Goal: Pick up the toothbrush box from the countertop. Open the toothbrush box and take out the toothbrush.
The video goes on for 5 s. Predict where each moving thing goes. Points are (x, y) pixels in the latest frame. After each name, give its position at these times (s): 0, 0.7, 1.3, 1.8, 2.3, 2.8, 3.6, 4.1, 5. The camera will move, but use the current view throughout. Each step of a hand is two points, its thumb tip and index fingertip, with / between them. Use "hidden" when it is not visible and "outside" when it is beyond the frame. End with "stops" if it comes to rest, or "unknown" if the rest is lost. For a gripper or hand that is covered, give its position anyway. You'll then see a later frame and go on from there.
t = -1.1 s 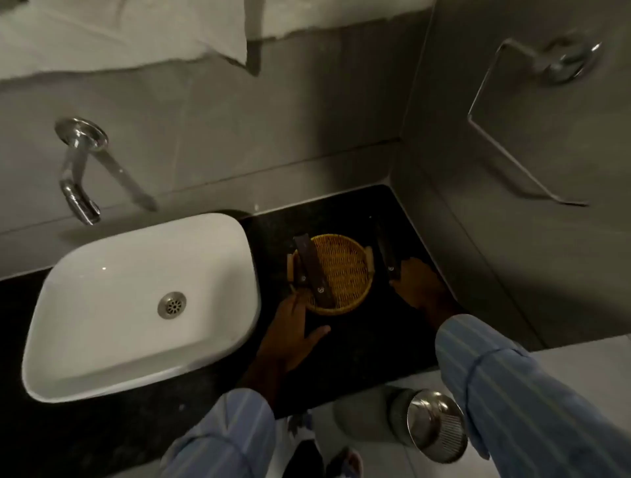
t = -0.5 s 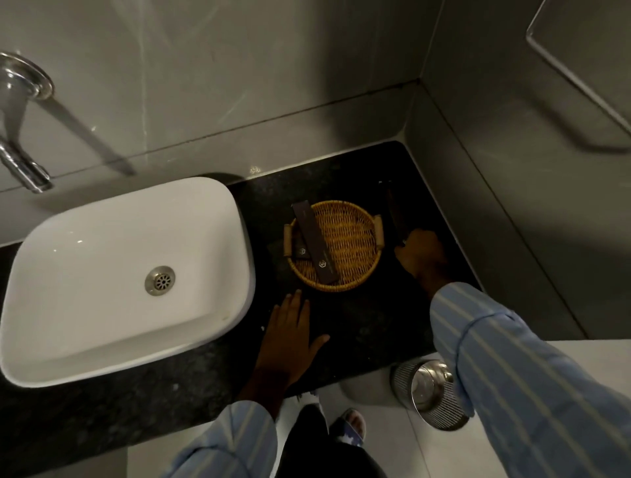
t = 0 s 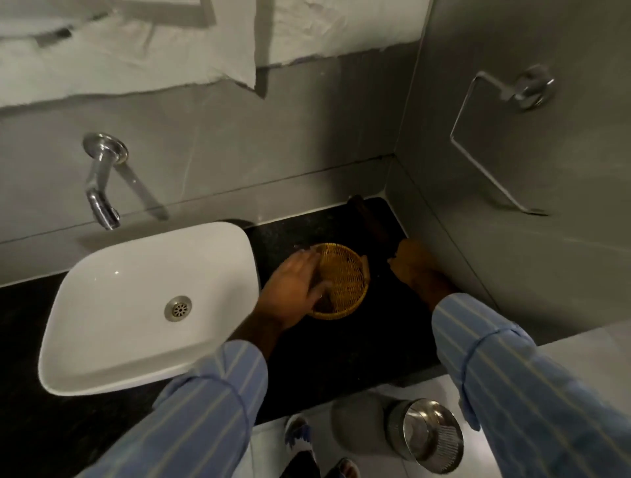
long dark brown toothbrush box: (375, 227) (364, 165) (356, 166) (369, 150) (374, 103) (353, 51) (372, 59) (370, 61) (388, 40)
small toothpaste tube: hidden hidden hidden hidden hidden hidden (329, 146) (325, 148) (348, 142)
left hand: (329, 275)/(316, 247) (307, 124)/(312, 130) (304, 117)/(305, 127) (309, 134)/(315, 139) (290, 150)/(301, 150) (300, 140)/(312, 143) (309, 165)/(308, 154) (323, 151)/(329, 153) (346, 152)/(360, 159)
right hand: (389, 257)/(400, 253) (401, 206)/(412, 183) (396, 206)/(401, 184) (350, 152)/(342, 157) (348, 125)/(344, 121) (343, 81)/(348, 82) (362, 89)/(361, 95) (360, 88)/(360, 97) (379, 71)/(383, 84)

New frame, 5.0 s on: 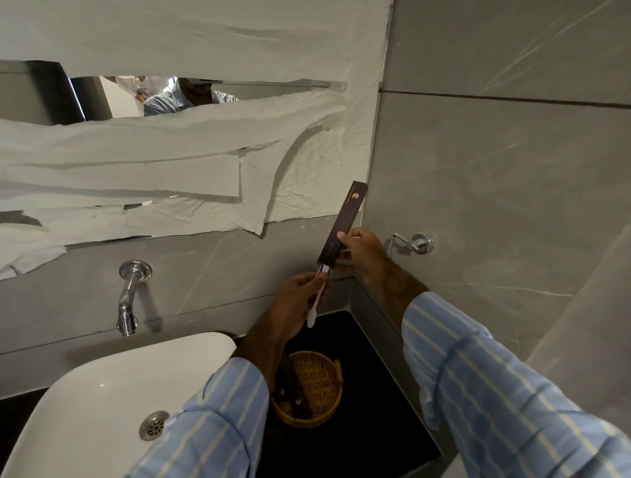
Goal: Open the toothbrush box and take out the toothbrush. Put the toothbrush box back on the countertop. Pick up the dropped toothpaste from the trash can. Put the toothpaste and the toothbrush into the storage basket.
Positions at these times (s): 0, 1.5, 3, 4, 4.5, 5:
long dark brown toothbrush box: (343, 224) (385, 446) outside outside hidden hidden
white toothbrush: (319, 291) (377, 441) outside (356, 360) (322, 343) (315, 361)
small toothpaste tube: (324, 270) (383, 425) outside (319, 344) (302, 352) (303, 360)
left hand: (324, 276)/(332, 280) (381, 432)/(381, 436) outside (311, 340)/(309, 340) (302, 351)/(301, 344) (302, 354)/(301, 351)
right hand: (340, 235)/(342, 240) (411, 445)/(406, 451) outside (358, 368)/(357, 364) (322, 350)/(323, 347) (316, 361)/(321, 362)

